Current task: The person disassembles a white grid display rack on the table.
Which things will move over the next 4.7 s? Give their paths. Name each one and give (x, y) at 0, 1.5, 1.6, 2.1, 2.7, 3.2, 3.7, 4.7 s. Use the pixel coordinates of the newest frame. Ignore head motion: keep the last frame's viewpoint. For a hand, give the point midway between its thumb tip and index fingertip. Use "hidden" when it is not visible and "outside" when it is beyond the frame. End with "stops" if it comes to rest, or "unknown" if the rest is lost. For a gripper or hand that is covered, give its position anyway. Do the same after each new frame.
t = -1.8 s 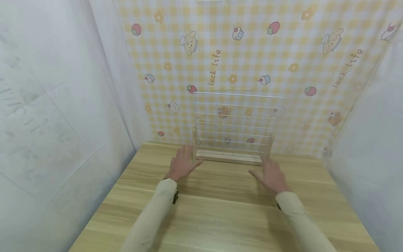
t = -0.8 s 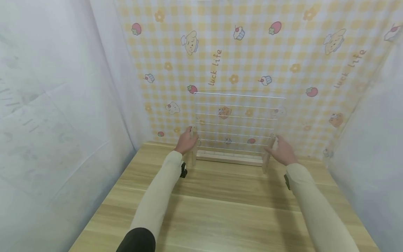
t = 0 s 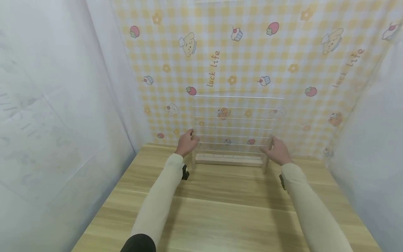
white wire grid panel: (234, 130) (224, 139) stops
wooden rack base: (229, 160) (222, 171) stops
left hand: (193, 132) (185, 154) stops
right hand: (266, 143) (253, 144) (251, 144) (247, 136) (236, 131) (230, 132) (227, 133) (223, 133)

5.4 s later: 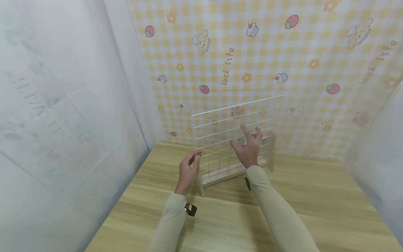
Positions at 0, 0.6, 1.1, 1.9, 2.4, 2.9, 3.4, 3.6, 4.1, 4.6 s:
white wire grid panel: (238, 139) (238, 125) (238, 113) (265, 118) (272, 131) (274, 139) (277, 147) (278, 152) (281, 163) (283, 171)
right hand: (234, 133) (236, 119) (236, 105) (263, 108) (270, 119) (272, 127) (273, 135) (273, 138) (275, 147) (275, 156)

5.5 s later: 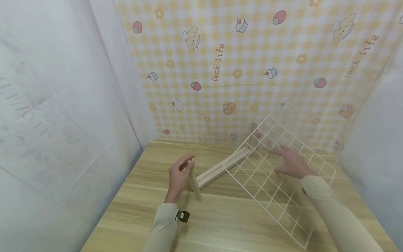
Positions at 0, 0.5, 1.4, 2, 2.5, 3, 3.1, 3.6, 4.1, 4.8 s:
white wire grid panel: (281, 175) (281, 180) (282, 188) (282, 191) (280, 192) (278, 191) (277, 191) (277, 191) (277, 189) (276, 185)
left hand: (192, 160) (192, 162) (193, 166) (195, 169) (198, 174) (202, 177) (203, 178) (207, 180) (211, 181) (214, 182)
right hand: (272, 162) (272, 167) (270, 177) (269, 181) (269, 182) (267, 184) (266, 184) (264, 186) (262, 185) (261, 183)

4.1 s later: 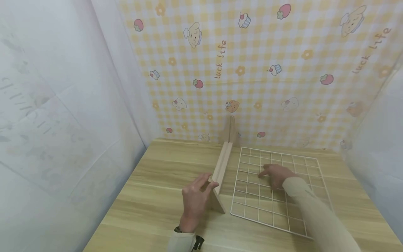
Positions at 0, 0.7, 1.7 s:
left hand: (213, 181) (216, 182) (207, 167)
right hand: (266, 185) (265, 183) (262, 156)

